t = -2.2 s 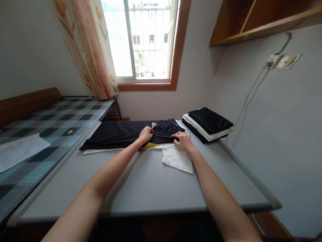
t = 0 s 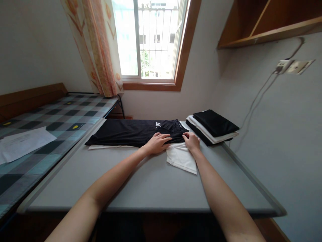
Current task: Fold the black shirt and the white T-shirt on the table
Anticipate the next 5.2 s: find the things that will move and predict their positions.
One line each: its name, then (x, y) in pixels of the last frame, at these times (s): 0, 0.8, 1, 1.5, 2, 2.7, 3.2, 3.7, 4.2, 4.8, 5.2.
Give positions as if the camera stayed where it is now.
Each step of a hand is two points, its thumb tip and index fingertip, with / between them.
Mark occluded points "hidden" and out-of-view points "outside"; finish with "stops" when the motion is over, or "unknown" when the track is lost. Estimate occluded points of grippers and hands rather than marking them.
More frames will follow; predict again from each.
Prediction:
left hand: (170, 145)/(173, 140) (170, 149)/(169, 137) (170, 148)/(167, 137) (169, 145)/(168, 139) (138, 144)/(140, 143) (138, 147)/(142, 146) (141, 147)/(141, 149) stops
right hand: (183, 136)/(183, 136) (171, 141)/(168, 137) (171, 144)/(174, 136) (181, 138)/(180, 135) (174, 140)/(173, 140) (163, 144)/(162, 145) (159, 146)/(157, 145) (157, 146)/(156, 147) (153, 148)/(151, 148) (154, 150)/(151, 151) (155, 152)/(153, 153)

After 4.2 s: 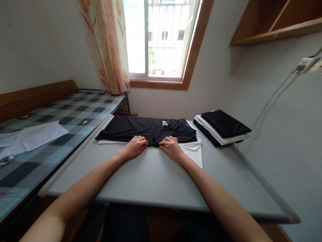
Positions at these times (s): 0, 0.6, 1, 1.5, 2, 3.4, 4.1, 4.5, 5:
left hand: (147, 145)/(148, 147) (147, 146)/(147, 147) (147, 146)/(147, 148) (147, 147)/(147, 148) (156, 155)/(159, 151) (146, 146)/(144, 146) (142, 143)/(142, 144) (141, 145)/(142, 145) (146, 142)/(144, 143)
right hand: (160, 146)/(158, 146) (161, 148)/(157, 148) (161, 150)/(160, 151) (170, 140)/(165, 140) (191, 136)/(191, 137) (193, 141)/(187, 137) (189, 141)/(186, 140) (189, 139)/(186, 139) (187, 137)/(184, 137)

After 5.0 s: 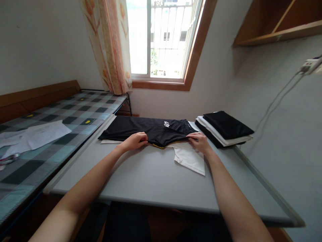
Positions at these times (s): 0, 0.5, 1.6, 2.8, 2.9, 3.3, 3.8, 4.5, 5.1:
left hand: (148, 142)/(145, 143) (137, 144)/(137, 144) (119, 142)/(121, 142) (112, 140)/(114, 140) (110, 140)/(113, 140) (107, 141)/(109, 141) (101, 136)/(102, 136) (98, 138)/(102, 137) (97, 140)/(103, 138)
right hand: (189, 138)/(186, 137) (189, 141)/(184, 139) (169, 145)/(167, 144) (165, 148)/(163, 151) (165, 147)/(163, 150) (167, 148)/(164, 150) (169, 146)/(166, 148) (169, 147)/(166, 149) (168, 151)/(163, 151)

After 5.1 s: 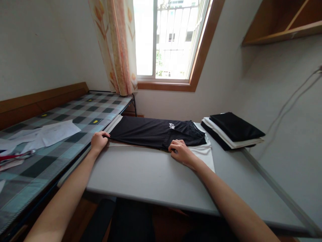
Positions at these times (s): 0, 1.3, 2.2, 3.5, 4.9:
white T-shirt: (196, 152) (196, 152) (196, 152) (168, 163) (164, 158)
left hand: (105, 139)/(110, 137) (110, 140)/(112, 138) (109, 136)/(110, 136) (99, 147)/(96, 150) (110, 131)/(109, 130)
right hand: (174, 152)/(169, 152) (200, 144)/(196, 142) unknown

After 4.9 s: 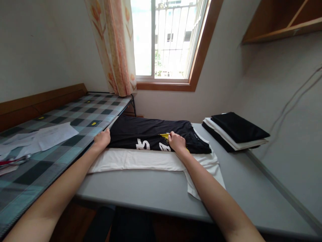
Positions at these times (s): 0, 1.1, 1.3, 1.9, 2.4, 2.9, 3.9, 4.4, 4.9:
left hand: (108, 134)/(107, 133) (157, 136)/(155, 136) (163, 133)/(161, 135) (169, 134)/(166, 135) stops
right hand: (169, 135)/(170, 137) (191, 144)/(194, 146) (199, 146)/(200, 150) (205, 144)/(204, 149) (210, 145)/(211, 148) (200, 132)/(200, 133) (199, 133)/(201, 134) (202, 136)/(202, 138) (198, 140)/(203, 146)

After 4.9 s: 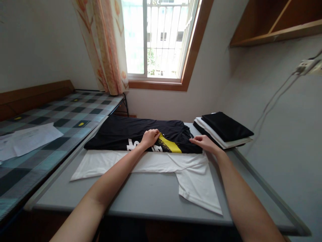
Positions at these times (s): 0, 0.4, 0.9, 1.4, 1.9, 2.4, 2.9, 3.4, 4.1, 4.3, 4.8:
black shirt with yellow and white print: (145, 134) (145, 134) (146, 135) (146, 134) (146, 135) (146, 135) (146, 135) (146, 134) (143, 142) stops
left hand: (159, 134)/(159, 135) (159, 135)/(158, 137) (153, 135)/(150, 135) (121, 134)/(116, 136) (117, 133)/(114, 135) (111, 135)/(108, 133) (99, 150)/(104, 149) (92, 146)/(97, 145) (84, 154)/(86, 155) (89, 154)/(91, 155) (145, 150)/(148, 144)
right hand: (189, 140)/(194, 145) (189, 148)/(195, 150) (188, 142)/(194, 147) (183, 144)/(188, 147) (183, 145)/(188, 147) (183, 144)/(188, 147) (194, 154)/(192, 152) (196, 145)/(193, 147) (205, 167)/(201, 167) (203, 169)/(200, 169) (206, 153)/(203, 153)

